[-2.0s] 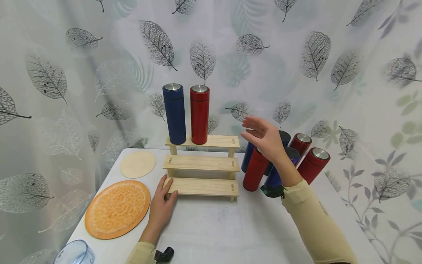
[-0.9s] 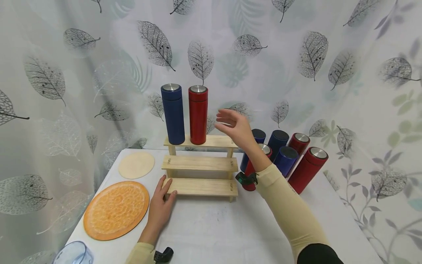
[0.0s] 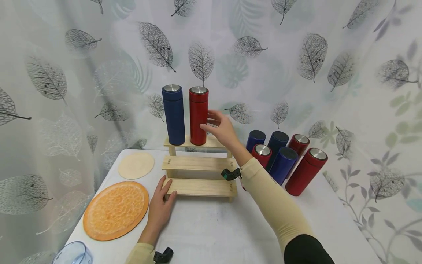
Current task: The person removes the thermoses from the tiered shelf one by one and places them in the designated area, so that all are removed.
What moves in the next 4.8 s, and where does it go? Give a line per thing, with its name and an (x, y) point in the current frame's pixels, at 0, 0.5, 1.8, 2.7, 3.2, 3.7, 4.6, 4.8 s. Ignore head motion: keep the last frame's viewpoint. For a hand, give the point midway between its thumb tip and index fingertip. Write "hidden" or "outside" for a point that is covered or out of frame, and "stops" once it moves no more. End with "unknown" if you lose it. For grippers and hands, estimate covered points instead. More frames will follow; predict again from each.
red thermos with steel lid: (198, 116) (199, 116) (201, 117) (207, 122) (211, 126) (218, 133) (232, 145) (235, 148)
right hand: (205, 117) (202, 116) (204, 117) (210, 123) (214, 128) (221, 135) (236, 147) (239, 150)

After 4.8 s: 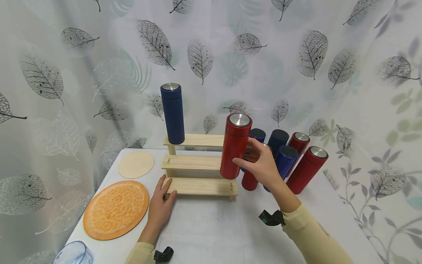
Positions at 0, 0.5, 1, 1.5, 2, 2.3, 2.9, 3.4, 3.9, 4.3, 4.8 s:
red thermos with steel lid: (235, 147) (243, 153) (252, 160) (258, 168) (261, 173) (262, 176) (261, 182) (260, 184) stops
right hand: (238, 149) (246, 156) (255, 162) (262, 169) (265, 174) (265, 177) (264, 182) (264, 184) stops

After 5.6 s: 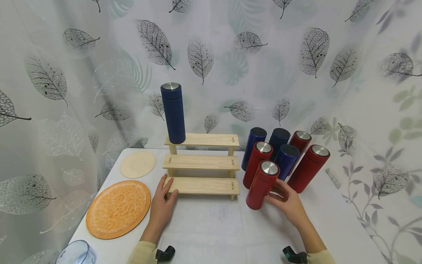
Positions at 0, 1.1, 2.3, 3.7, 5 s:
right hand: (270, 188) (278, 194) (239, 169) (207, 141) (195, 121)

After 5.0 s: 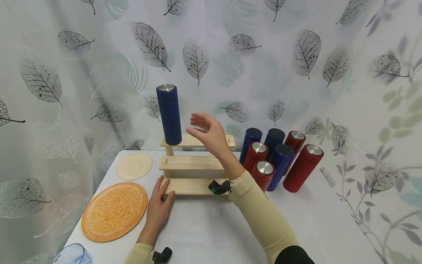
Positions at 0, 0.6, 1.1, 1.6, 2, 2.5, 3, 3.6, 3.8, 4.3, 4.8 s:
blue thermos with steel lid: (170, 115) (170, 115) (170, 115) (170, 115) (170, 115) (170, 115) (170, 115) (171, 115) (171, 116) (172, 120) (175, 123)
right hand: (191, 121) (186, 115) (182, 112) (180, 113) (178, 114) (174, 114) (173, 114) (174, 114) (174, 116) (175, 119) (177, 124)

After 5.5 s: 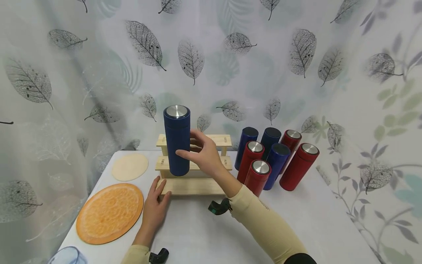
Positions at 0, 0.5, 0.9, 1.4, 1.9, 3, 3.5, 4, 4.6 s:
blue thermos with steel lid: (178, 141) (191, 156) (201, 162) (210, 170) (225, 175) (257, 177) (269, 179) (285, 178) (285, 178)
right hand: (181, 141) (195, 156) (204, 163) (214, 170) (229, 177) (262, 177) (274, 179) (290, 178) (290, 178)

